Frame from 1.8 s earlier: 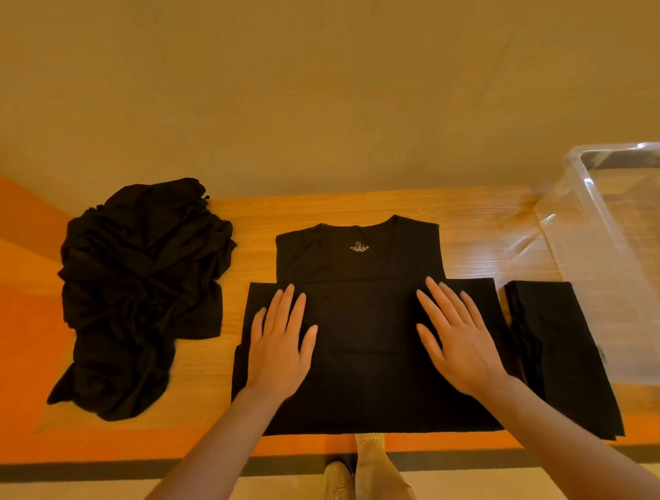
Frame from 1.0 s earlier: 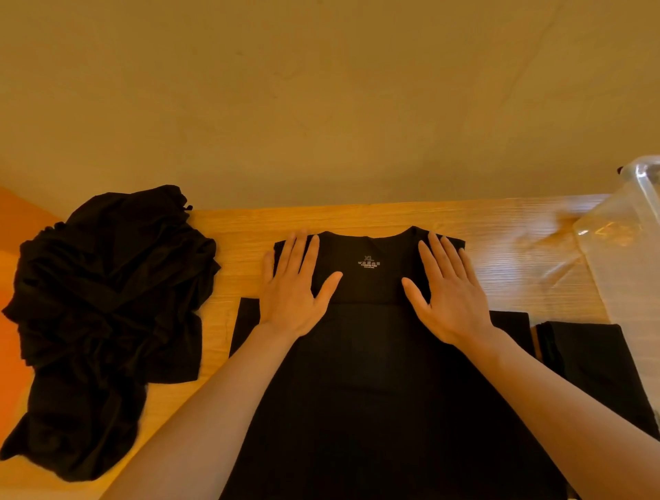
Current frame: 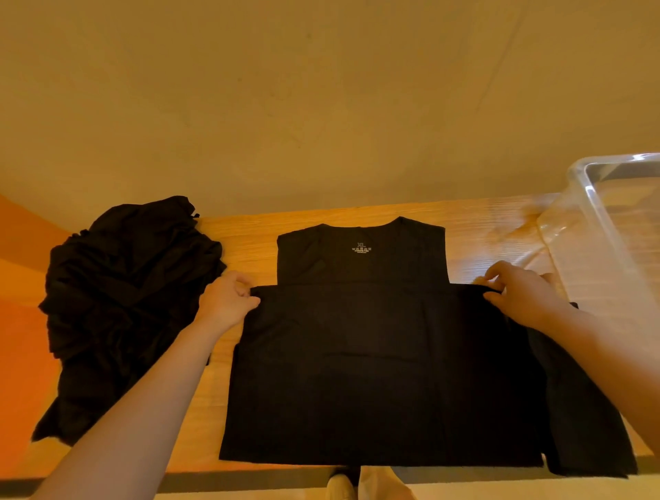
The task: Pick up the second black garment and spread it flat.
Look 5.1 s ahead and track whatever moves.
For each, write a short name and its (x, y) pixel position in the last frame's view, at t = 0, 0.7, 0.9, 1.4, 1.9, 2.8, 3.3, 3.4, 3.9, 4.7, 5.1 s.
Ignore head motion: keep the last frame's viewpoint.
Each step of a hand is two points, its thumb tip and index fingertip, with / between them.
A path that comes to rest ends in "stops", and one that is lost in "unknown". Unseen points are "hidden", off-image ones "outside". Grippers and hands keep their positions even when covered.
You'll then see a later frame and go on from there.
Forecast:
black sleeveless top: (376, 350) (379, 332) (374, 310) (368, 292) (364, 281) (372, 321) (372, 321) (372, 321) (359, 346) (344, 400) (330, 432)
left hand: (260, 298)/(254, 284) (251, 242)/(247, 237) (250, 217)/(245, 215) (248, 211)/(241, 210) (278, 223)/(264, 209) (341, 297)/(325, 266) (325, 265)/(301, 233) (319, 259)/(298, 230) (314, 332)/(294, 290) (295, 411)/(283, 361) (269, 435)/(258, 379)
right hand: (484, 291)/(486, 281) (502, 241)/(502, 239) (489, 208)/(490, 209) (483, 195)/(479, 194) (430, 219)/(432, 201) (401, 288)/(404, 256) (422, 251)/(431, 221) (419, 246)/(430, 217) (423, 316)/(432, 278) (434, 400)/(442, 356) (437, 457)/(459, 396)

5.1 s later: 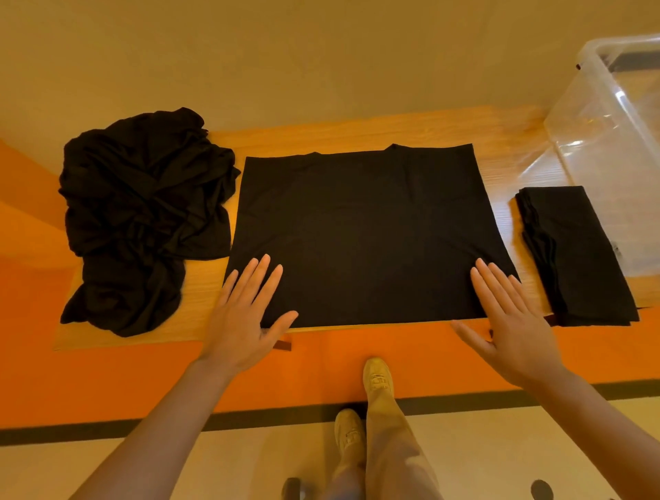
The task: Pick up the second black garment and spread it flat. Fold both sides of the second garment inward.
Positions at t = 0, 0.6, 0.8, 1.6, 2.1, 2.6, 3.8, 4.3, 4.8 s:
black sleeveless top: (366, 237) (368, 258) (369, 255) (369, 174) (378, 116) (381, 99) (394, 130) (385, 155) (377, 160)
left hand: (293, 309)/(279, 265) (232, 349)/(241, 323) (222, 337)/(229, 319) (221, 156)/(219, 155) (279, 112)/(274, 116) (373, 147)/(373, 132) (369, 180)/(387, 156) (368, 127)/(345, 120) (343, 135)/(346, 140)
right hand: (453, 319)/(473, 270) (514, 324)/(495, 302) (524, 322)/(508, 299) (490, 135)/(488, 137) (443, 95)/(445, 103) (384, 142)/(381, 131) (395, 161)/(391, 150) (377, 179)/(375, 159) (374, 152)/(361, 153)

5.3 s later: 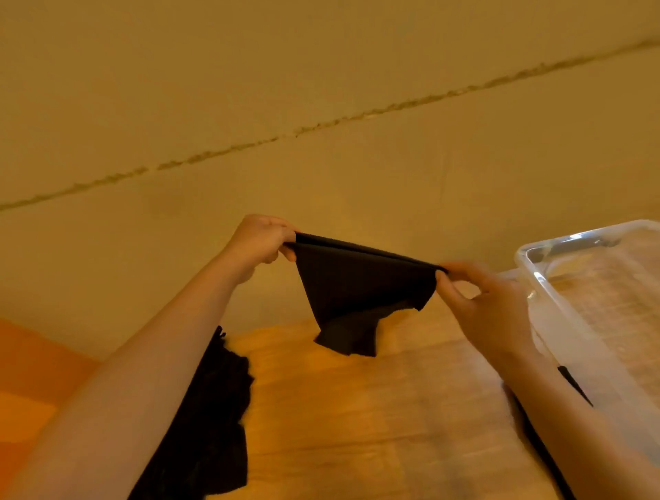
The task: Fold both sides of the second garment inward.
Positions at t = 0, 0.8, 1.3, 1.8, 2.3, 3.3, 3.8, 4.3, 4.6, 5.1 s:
black sleeveless top: (358, 286) (346, 296) (338, 248) (368, 396) (369, 409) stops
left hand: (288, 239)/(303, 238) (271, 230)/(261, 236) (273, 255)/(263, 254) outside/(325, 498) (356, 468)/(350, 448) (361, 425)/(347, 388) (333, 403)/(322, 373) (346, 362)/(324, 334) (343, 362)/(312, 335) (362, 481)/(358, 439)
right hand: (439, 277)/(433, 266) (412, 199)/(407, 206) (412, 222)/(404, 222) (447, 468)/(436, 472) (393, 467)/(380, 440) (377, 431)/(369, 392) (384, 390)/(379, 356) (365, 355)/(375, 322) (379, 351)/(394, 318) (398, 453)/(385, 418)

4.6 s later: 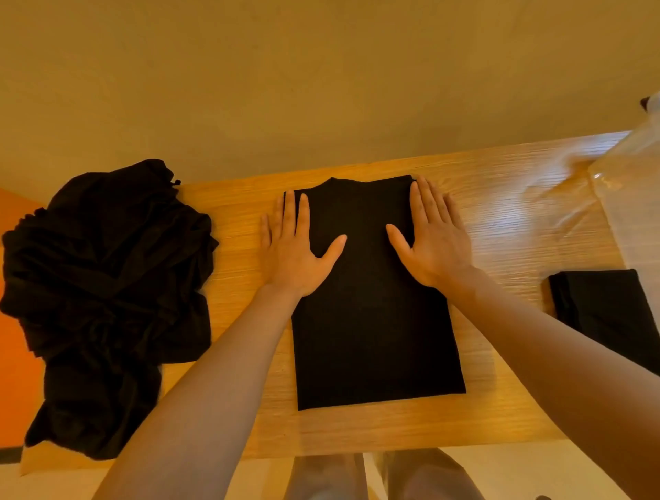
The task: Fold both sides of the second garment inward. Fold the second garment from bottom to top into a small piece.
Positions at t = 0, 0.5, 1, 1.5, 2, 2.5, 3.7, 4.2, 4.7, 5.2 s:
black sleeveless top: (367, 293) (365, 289) (383, 324) (394, 344) (405, 360) (395, 333) (396, 333) (397, 327) (398, 314) (400, 356)
left hand: (339, 234)/(300, 195) (348, 368)/(348, 324) (332, 452)/(335, 409) (326, 470)/(330, 441) (325, 414)/(327, 404) (324, 345)/(321, 357) (351, 344)/(335, 294) (343, 259)/(333, 249) (337, 252)/(328, 246) (334, 376)/(336, 367)
right hand: (390, 225)/(416, 183) (397, 346)/(386, 305) (438, 442)/(420, 395) (469, 457)/(453, 432) (498, 409)/(490, 398) (465, 339)/(471, 330) (444, 371)/(452, 317) (444, 249)/(440, 238) (449, 240)/(446, 223) (478, 379)/(468, 370)

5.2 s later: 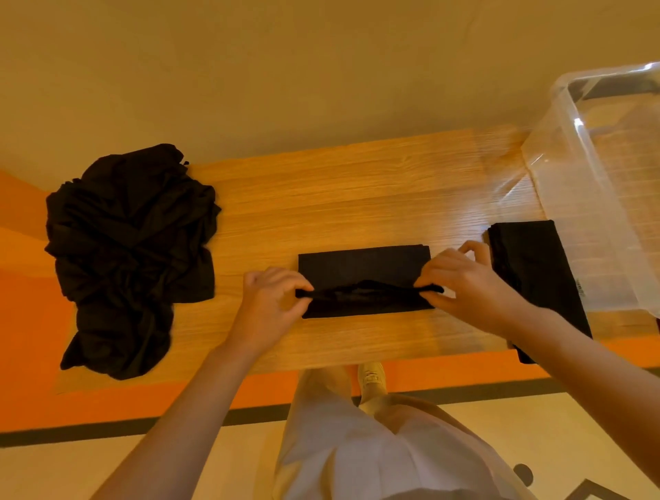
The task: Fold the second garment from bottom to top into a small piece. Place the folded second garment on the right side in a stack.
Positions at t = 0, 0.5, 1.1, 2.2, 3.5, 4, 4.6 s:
black sleeveless top: (365, 281) (363, 288) (371, 278) (486, 161) stops
left hand: (312, 296)/(315, 289) (326, 287)/(327, 273) (356, 285)/(356, 255) (463, 176)/(476, 153) (406, 209)/(406, 182) (306, 250)/(293, 221) (145, 345)/(119, 322)
right hand: (426, 300)/(418, 291) (403, 287)/(396, 262) (382, 325)/(372, 291) (467, 211)/(480, 179) (448, 210)/(446, 184) (341, 223)/(332, 198) (196, 307)/(187, 285)

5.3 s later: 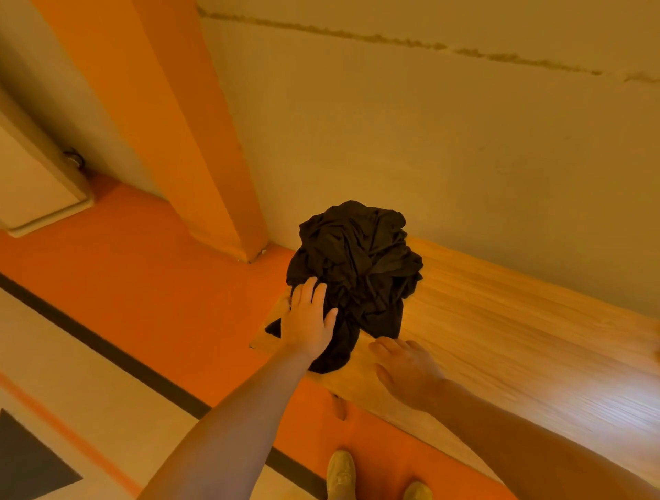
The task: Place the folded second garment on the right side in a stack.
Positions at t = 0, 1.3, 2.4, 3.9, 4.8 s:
crumpled black garment: hidden (351, 278) (362, 275) (356, 284) (409, 286)
left hand: (336, 304)/(323, 280) (301, 263)/(305, 250) (240, 292)/(238, 290) (351, 252)/(351, 242) (383, 244)/(386, 243)
right hand: (375, 361)/(370, 346) (397, 266)/(390, 263) (474, 215)/(461, 208) (370, 252)/(359, 239) (452, 261)/(437, 253)

